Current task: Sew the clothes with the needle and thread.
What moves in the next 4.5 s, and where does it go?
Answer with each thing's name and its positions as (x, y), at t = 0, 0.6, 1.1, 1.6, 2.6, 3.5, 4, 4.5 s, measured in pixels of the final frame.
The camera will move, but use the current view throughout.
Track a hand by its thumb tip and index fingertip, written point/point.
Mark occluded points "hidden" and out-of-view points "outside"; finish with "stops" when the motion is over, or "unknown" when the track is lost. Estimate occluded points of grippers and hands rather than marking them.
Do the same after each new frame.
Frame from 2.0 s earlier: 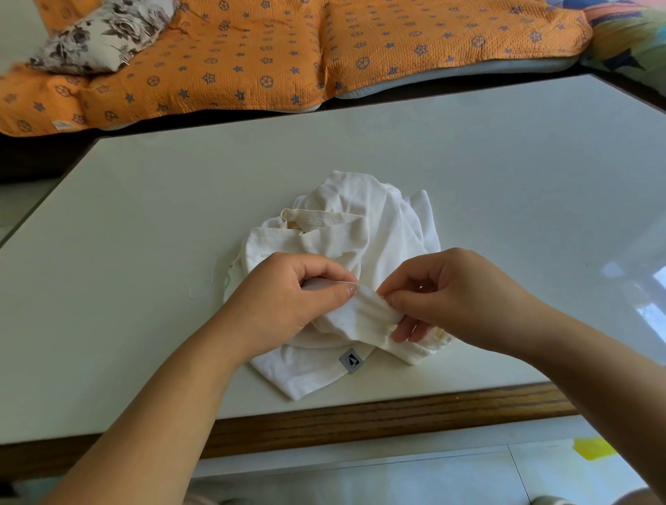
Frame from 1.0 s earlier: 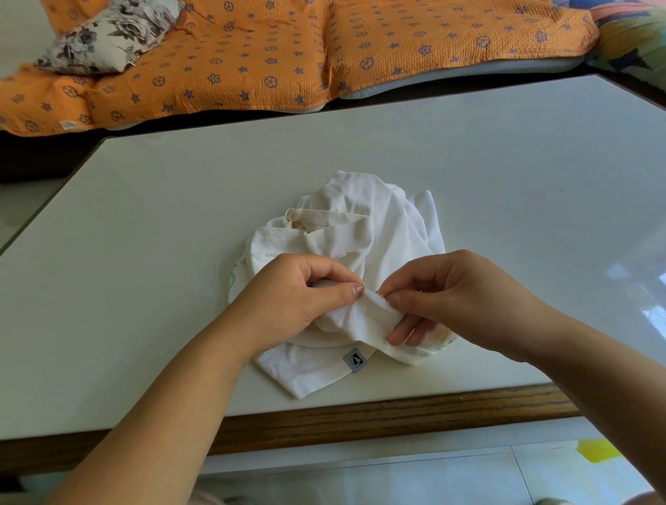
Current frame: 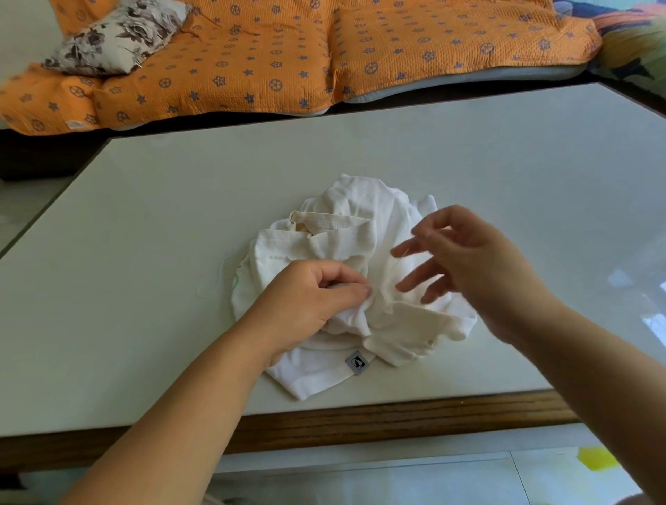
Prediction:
sewing needle with white thread: (420, 227) (540, 168) (514, 176) (424, 257) (415, 255) (412, 248) (385, 292) (382, 288)
left hand: (371, 289)/(375, 288) (364, 285)/(369, 286) (359, 283)/(366, 285) (356, 286)/(362, 284) (371, 287)/(373, 292) (376, 288)/(381, 286) (373, 283)/(376, 277) (371, 282)/(372, 278)
right hand: (425, 226)/(422, 234) (522, 182)/(514, 175) (505, 181)/(496, 184) (424, 260)/(419, 270) (420, 260)/(413, 270) (416, 254)/(410, 262) (393, 291)/(386, 303) (388, 290)/(382, 301)

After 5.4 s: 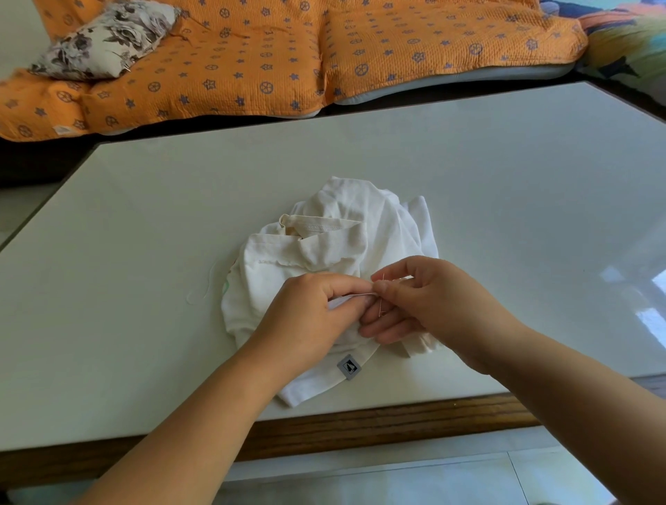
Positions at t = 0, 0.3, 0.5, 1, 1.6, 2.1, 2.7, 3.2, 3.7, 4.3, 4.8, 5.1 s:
sewing needle with white thread: (382, 284) (380, 283) (394, 267) (466, 190) (506, 172) (504, 165) (420, 231) (381, 284) (401, 270) (430, 207) (511, 150) (518, 148)
left hand: (370, 295)/(390, 286) (368, 292)/(385, 282) (367, 290)/(383, 284) (376, 294)/(388, 286) (377, 297)/(387, 291) (376, 300)/(385, 298) (373, 298)/(380, 298) (364, 285)/(374, 282) (356, 277)/(365, 276) (374, 292)/(373, 283) (370, 296)/(375, 290) (377, 307)/(383, 307)
right hand: (374, 283)/(371, 288) (378, 277)/(375, 293) (402, 251)/(400, 268) (465, 194)/(455, 180) (507, 174)/(490, 175) (509, 164)/(498, 172) (424, 227)/(423, 238) (385, 285)/(386, 287) (404, 270)/(408, 275) (431, 210)/(431, 219) (499, 158)/(495, 158) (503, 157)/(503, 156)

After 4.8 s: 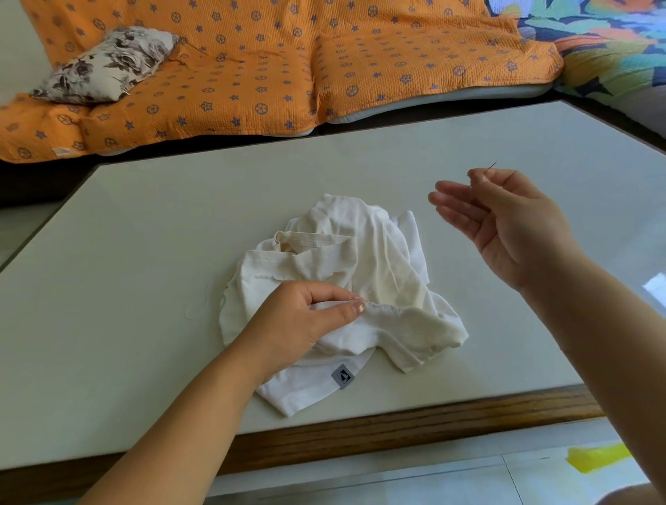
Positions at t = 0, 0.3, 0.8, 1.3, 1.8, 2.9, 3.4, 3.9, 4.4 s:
sewing needle with white thread: (487, 170) (493, 167) (497, 168) (379, 297) (400, 271) (406, 268) (393, 240) (372, 298) (369, 304)
left hand: (361, 307)/(366, 301) (367, 318)/(373, 317) (370, 327)/(376, 328) (365, 314)/(371, 308) (343, 296)/(348, 301) (362, 302)/(366, 290) (365, 304)/(371, 302) (356, 303)/(364, 303) (356, 305)/(366, 305)
right hand: (476, 177)/(472, 177) (481, 176)/(480, 175) (493, 177)/(491, 176) (378, 294)/(380, 300) (400, 275)/(399, 283) (407, 269)/(404, 276) (399, 247)/(395, 252) (381, 291)/(365, 300) (384, 303)/(369, 312)

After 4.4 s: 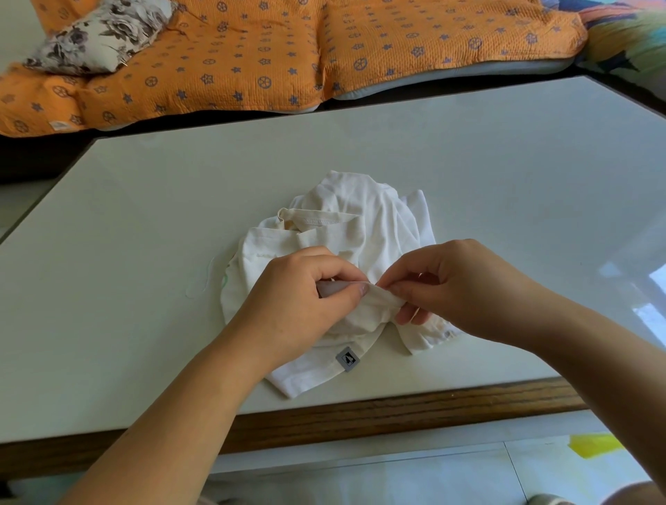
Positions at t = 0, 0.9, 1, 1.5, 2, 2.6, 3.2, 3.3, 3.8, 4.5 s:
sewing needle with white thread: (377, 285) (370, 288) (370, 287) (365, 278) (422, 213) (519, 166) (549, 156) (519, 166) (407, 250) (374, 279)
left hand: (363, 286)/(374, 287) (361, 286)/(369, 287) (360, 285)/(368, 286) (379, 291)/(377, 293) (370, 293)/(373, 287) (356, 283)/(358, 283) (346, 282)/(351, 285) (347, 280)/(351, 281) (344, 281)/(349, 281) (345, 274)/(351, 274)
right hand: (393, 284)/(377, 294) (389, 283)/(367, 294) (392, 281)/(369, 294) (382, 284)/(366, 281) (426, 211)/(424, 221) (506, 176)/(500, 167) (530, 169)/(523, 162) (503, 176)/(495, 171) (405, 248)/(403, 260) (376, 278)/(376, 290)

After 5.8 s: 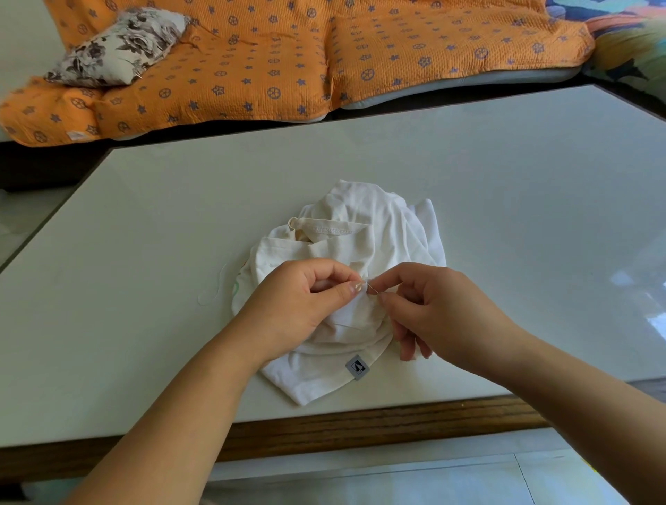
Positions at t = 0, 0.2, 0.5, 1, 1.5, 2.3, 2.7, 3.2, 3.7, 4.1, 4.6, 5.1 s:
sewing needle with white thread: (369, 288) (372, 284) (375, 280) (420, 229) (514, 150) (385, 282) (399, 268) (384, 286) (380, 301) (379, 301) (374, 301) (370, 289)
left hand: (360, 285)/(368, 286) (366, 286)/(373, 282) (375, 298)/(393, 294) (380, 297)/(390, 292) (380, 301)/(390, 297) (377, 301)/(388, 298) (362, 295)/(372, 290) (361, 293)/(370, 290) (361, 294)/(367, 292) (359, 292)/(366, 291) (364, 294)/(370, 295) (372, 296)/(378, 293)
right hand: (384, 291)/(370, 297) (382, 286)/(377, 298) (379, 285)/(384, 283) (422, 230)/(420, 242) (497, 161)/(487, 169) (387, 280)/(389, 289) (401, 266)/(400, 277) (392, 287)/(385, 293) (391, 302)/(381, 310) (390, 302)/(380, 309) (382, 300)/(372, 306) (383, 290)/(371, 289)

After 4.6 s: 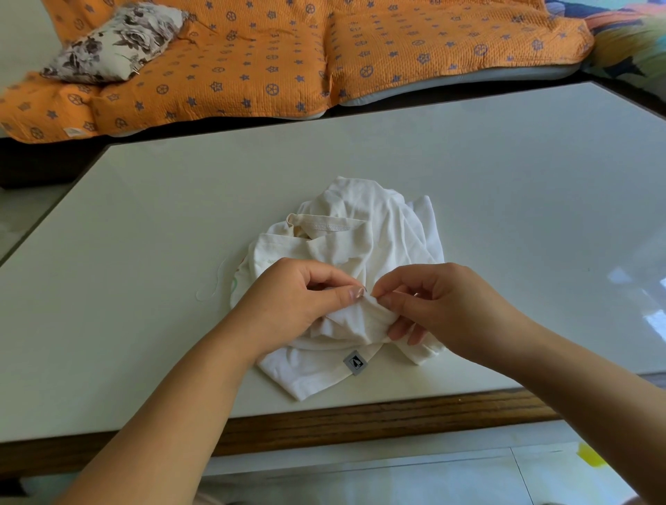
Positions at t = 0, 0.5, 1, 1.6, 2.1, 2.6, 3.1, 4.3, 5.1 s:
sewing needle with white thread: (371, 296) (368, 285) (436, 208) (539, 157) (392, 268) (417, 231) (375, 287) (371, 283) (366, 284)
left hand: (362, 289)/(368, 290) (370, 291)/(376, 288) (366, 287)/(369, 285) (357, 286)/(361, 285) (361, 287)/(364, 284) (352, 281)/(355, 286) (351, 279)/(358, 274) (364, 287)/(375, 285) (352, 275)/(357, 271)
right hand: (380, 296)/(370, 301) (381, 285)/(369, 285) (435, 211)/(432, 218) (523, 171)/(521, 166) (391, 271)/(390, 280) (411, 246)/(413, 252) (391, 295)/(374, 297) (381, 288)/(373, 298) (383, 294)/(367, 294)

